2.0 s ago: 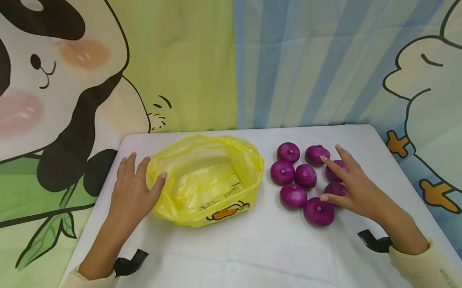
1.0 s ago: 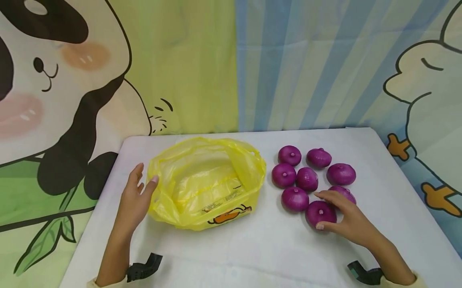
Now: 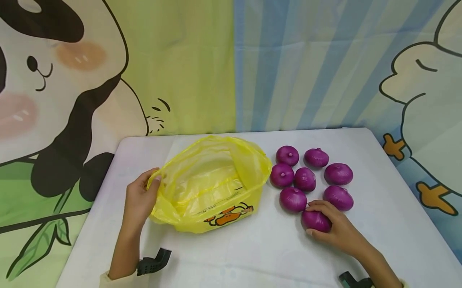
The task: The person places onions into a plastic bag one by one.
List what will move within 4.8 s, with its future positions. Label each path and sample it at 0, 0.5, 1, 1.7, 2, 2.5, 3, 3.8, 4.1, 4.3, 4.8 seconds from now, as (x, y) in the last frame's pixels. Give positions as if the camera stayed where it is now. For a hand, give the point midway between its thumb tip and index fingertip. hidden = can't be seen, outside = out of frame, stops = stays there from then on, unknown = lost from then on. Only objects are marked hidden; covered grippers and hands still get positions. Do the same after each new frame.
yellow plastic bag: (210, 185) (211, 186) (212, 187) (211, 191) stops
purple onion: (315, 220) (316, 204) (298, 184) (243, 162) (223, 158) (196, 159) (192, 184) (199, 192) (202, 199) stops
right hand: (305, 222) (306, 207) (289, 190) (233, 169) (212, 163) (186, 163) (183, 191) (191, 198) (190, 195) (193, 194) (210, 193)

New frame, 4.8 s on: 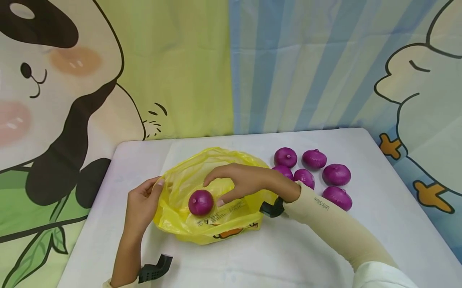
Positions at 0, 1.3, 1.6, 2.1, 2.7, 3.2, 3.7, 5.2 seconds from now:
purple onion: (288, 207) (288, 207) (288, 207) (294, 199) (292, 211) (295, 204) (298, 195) (271, 168)
right hand: (209, 197) (288, 189) (289, 191) (285, 197) (282, 209) (285, 204) (290, 193) (264, 166)

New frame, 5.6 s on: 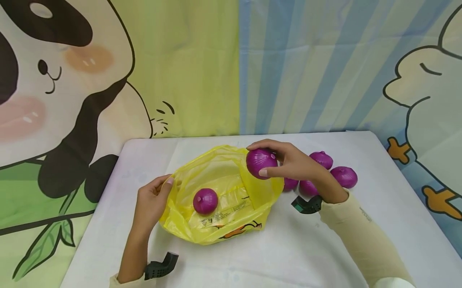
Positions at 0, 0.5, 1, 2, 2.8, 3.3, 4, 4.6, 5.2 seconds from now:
purple onion: (261, 163) (238, 165) (220, 170) (214, 178) (219, 182) stops
right hand: (253, 162) (228, 166) (209, 173) (204, 178) (204, 178) (207, 176) (217, 176) (255, 159) (279, 157)

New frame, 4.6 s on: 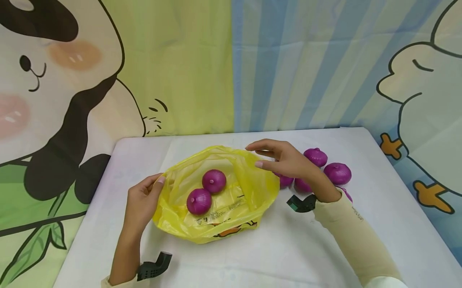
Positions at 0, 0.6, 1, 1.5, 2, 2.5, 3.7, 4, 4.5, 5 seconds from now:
purple onion: (285, 181) (285, 181) (285, 181) (278, 173) (278, 173) (282, 168) (275, 148) (264, 147) (239, 152) (223, 154)
right hand: (251, 157) (274, 155) (276, 158) (270, 168) (268, 171) (275, 161) (267, 138) (255, 139) (226, 148) (211, 153)

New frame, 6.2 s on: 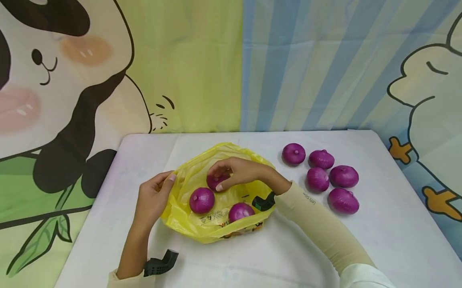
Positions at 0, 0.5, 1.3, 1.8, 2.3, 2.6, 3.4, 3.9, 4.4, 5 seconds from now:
purple onion: (293, 154) (293, 154) (293, 154) (293, 154) (293, 154) (293, 154) (293, 154) (283, 149) (284, 149) (283, 141)
right hand: (211, 183) (213, 180) (227, 165) (248, 143) (272, 138) (280, 137) (288, 133) (280, 143) (280, 142) (280, 133)

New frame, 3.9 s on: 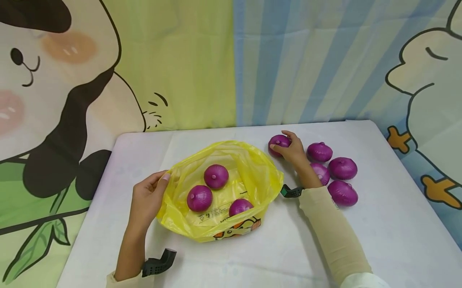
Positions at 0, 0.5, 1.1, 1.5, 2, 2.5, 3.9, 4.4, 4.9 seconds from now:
purple onion: (279, 146) (280, 145) (279, 137) (274, 127) (269, 115) (247, 120) (208, 169) (193, 180) (193, 180)
right hand: (277, 137) (277, 137) (277, 128) (273, 118) (267, 107) (244, 115) (199, 167) (201, 169) (207, 170)

